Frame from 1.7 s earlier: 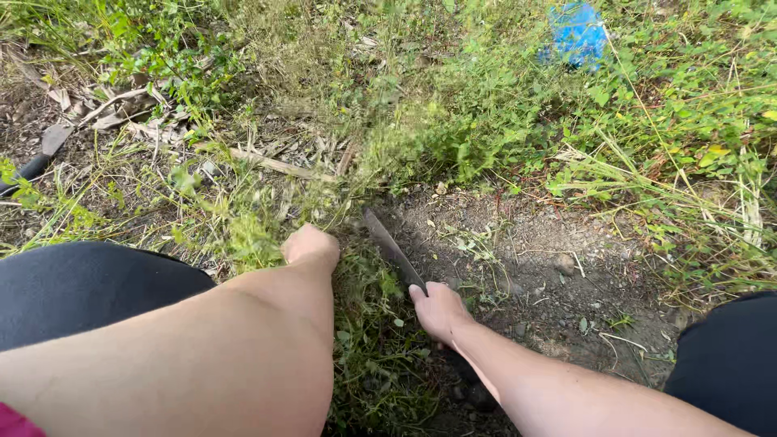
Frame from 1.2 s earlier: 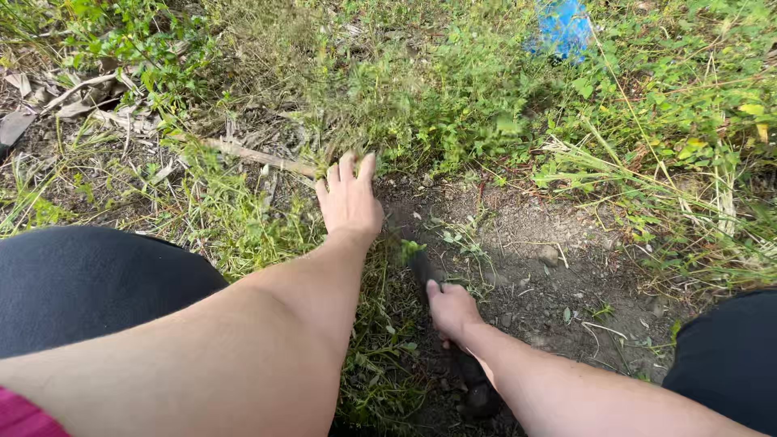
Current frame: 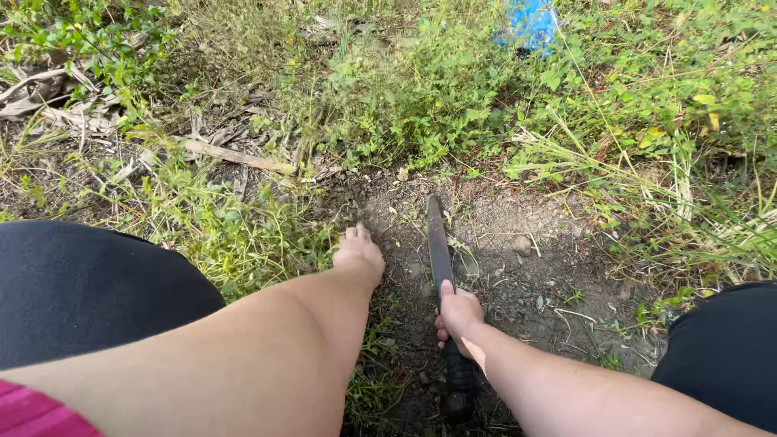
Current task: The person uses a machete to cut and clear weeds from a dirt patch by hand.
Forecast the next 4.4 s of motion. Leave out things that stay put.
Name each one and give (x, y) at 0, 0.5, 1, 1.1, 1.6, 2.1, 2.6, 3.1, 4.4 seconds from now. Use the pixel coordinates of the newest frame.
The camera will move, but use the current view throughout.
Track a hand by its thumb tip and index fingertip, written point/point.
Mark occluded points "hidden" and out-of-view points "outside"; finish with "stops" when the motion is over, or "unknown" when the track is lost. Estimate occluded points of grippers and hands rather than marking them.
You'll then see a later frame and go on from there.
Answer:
machete with black handle: (442, 272) (445, 275) (443, 275) (442, 275) (431, 269) (443, 264) (438, 261) (443, 250) (419, 273)
left hand: (367, 258)/(363, 234) (361, 277)/(354, 245) (351, 262)/(344, 250) (352, 255)/(344, 255) (356, 254)/(345, 252) (352, 253)/(346, 251) (357, 252)/(348, 249) (341, 245)/(336, 246) (351, 245)/(344, 238)
right hand: (446, 280)/(439, 304) (448, 280)/(443, 306) (447, 282)/(442, 308) (446, 283)/(440, 309) (432, 278)/(435, 305) (441, 277)/(440, 302) (435, 277)/(436, 301) (440, 258)/(436, 285) (429, 272)/(429, 301)

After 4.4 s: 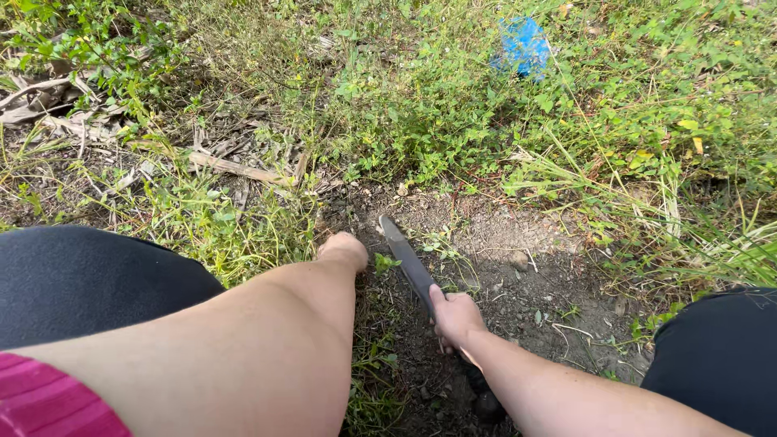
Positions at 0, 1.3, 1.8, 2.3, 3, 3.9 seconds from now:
machete with black handle: (422, 286) (451, 257) (441, 252) (441, 253) (436, 279) (462, 307)
left hand: (355, 258)/(347, 251) (362, 234)/(342, 246) (340, 255)/(334, 257) (329, 286)/(322, 283) (392, 283)/(389, 250) (363, 302)/(365, 279)
right hand: (433, 286)/(432, 315) (454, 258)/(438, 288) (442, 253)/(435, 279) (436, 255)/(428, 281) (429, 284)/(434, 308) (463, 314)/(454, 349)

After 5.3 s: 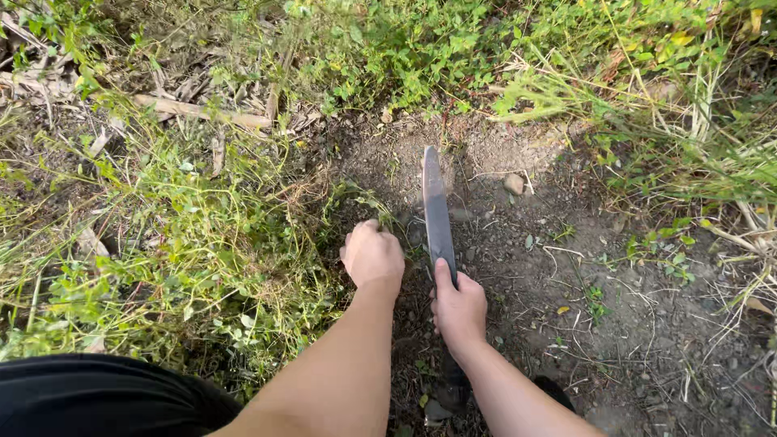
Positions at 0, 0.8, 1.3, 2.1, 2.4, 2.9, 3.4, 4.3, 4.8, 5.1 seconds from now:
machete with black handle: (442, 251) (417, 326) (411, 321) (428, 334) (424, 327) (423, 341) (423, 303) (404, 367) (451, 287) (403, 342)
bunch of cut weeds: (225, 243) (214, 273) (217, 258) (217, 258) (217, 258) (217, 258) (217, 258) (217, 258) (215, 256) (206, 255)
left hand: (382, 229)/(377, 223) (350, 291)/(347, 288) (325, 397)/(349, 348) (375, 246)/(350, 239) (363, 232)/(357, 215) (371, 235)/(379, 235) (341, 243)/(352, 252) (362, 294)/(363, 243) (330, 295)/(316, 265) (292, 281)/(285, 255)
right hand: (439, 259)/(434, 291) (429, 337)/(433, 368) (404, 341)/(399, 351) (439, 351)/(440, 345) (429, 346)/(430, 360) (427, 354)/(424, 371) (428, 311)/(426, 329) (411, 378)/(428, 386) (447, 291)/(432, 314) (413, 342)/(412, 366)

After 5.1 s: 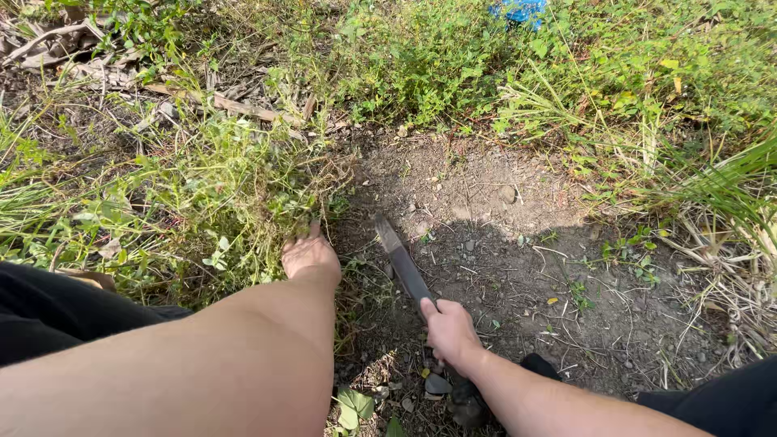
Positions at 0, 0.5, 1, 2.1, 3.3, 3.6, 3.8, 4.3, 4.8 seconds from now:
machete with black handle: (418, 291) (407, 311) (399, 308) (392, 308) (410, 236) (378, 252) (395, 244) (385, 266) (374, 255)
bunch of cut weeds: (249, 200) (250, 201) (248, 200) (260, 206) (213, 193) stops
left hand: (314, 243)/(310, 222) (318, 247)/(310, 228) (318, 258)/(305, 226) (378, 232)/(373, 222) (300, 230)/(287, 215) (296, 235)/(285, 216) (276, 239)/(270, 223) (276, 245)/(277, 222) (291, 232)/(283, 214)
right hand: (427, 291)/(425, 315) (410, 317)/(414, 340) (404, 313)/(411, 338) (399, 308)/(402, 330) (415, 241)/(408, 256) (381, 262)/(383, 274) (397, 250)/(395, 265) (385, 270)/(387, 283) (375, 264)/(378, 277)

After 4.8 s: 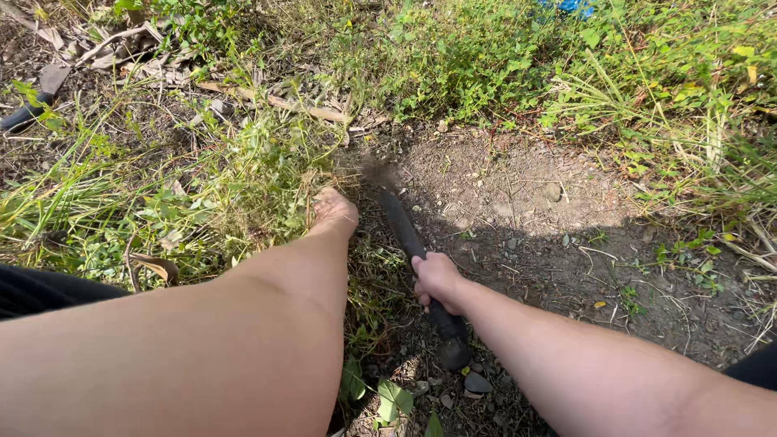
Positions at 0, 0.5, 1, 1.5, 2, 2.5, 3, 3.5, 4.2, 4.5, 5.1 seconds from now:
machete with black handle: (413, 250) (427, 267) (438, 269) (439, 272) (475, 260) (449, 301) (440, 300) (437, 268) (415, 289) (510, 270) (623, 296)
bunch of cut weeds: (259, 185) (271, 171) (282, 167) (264, 170) (249, 173) (285, 190) (253, 175) (244, 181) (272, 184) stops
left hand: (328, 225)/(320, 208) (363, 183)/(355, 183) (362, 194)/(354, 193) (352, 202)/(344, 202) (337, 210)/(336, 218) (461, 202)/(462, 190) (315, 245)/(325, 225) (304, 232)/(301, 222) (359, 251)/(352, 221) (403, 266)/(397, 229) (529, 286)/(541, 208)
right hand: (414, 259)/(416, 272) (428, 275)/(429, 291) (445, 277)/(446, 293) (449, 282)/(452, 302) (483, 264)/(467, 289) (453, 305)/(463, 331) (445, 307)/(453, 327) (440, 275)/(440, 297) (414, 287)/(419, 305) (501, 278)/(501, 297) (605, 305)/(596, 322)

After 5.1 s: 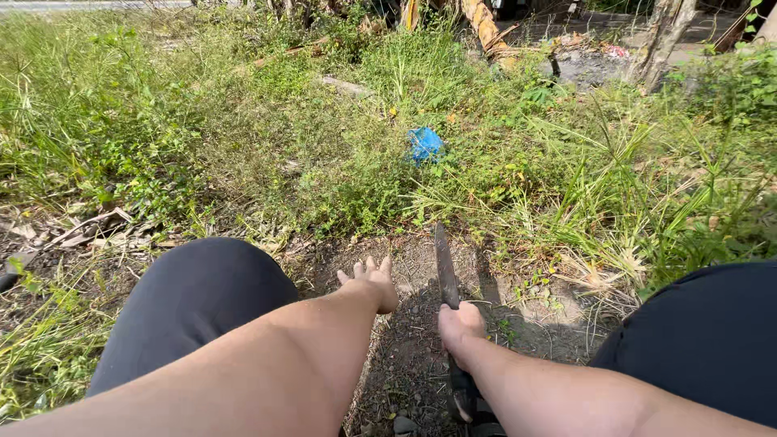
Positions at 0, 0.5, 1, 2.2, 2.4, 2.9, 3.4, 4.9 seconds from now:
machete with black handle: (450, 297) (560, 324) outside outside outside outside outside outside
left hand: (384, 296)/(385, 255) (536, 301)/(510, 278) (561, 346)/(547, 331) outside outside outside outside outside
right hand: (442, 305)/(444, 320) (559, 337)/(554, 344) outside outside outside outside outside outside

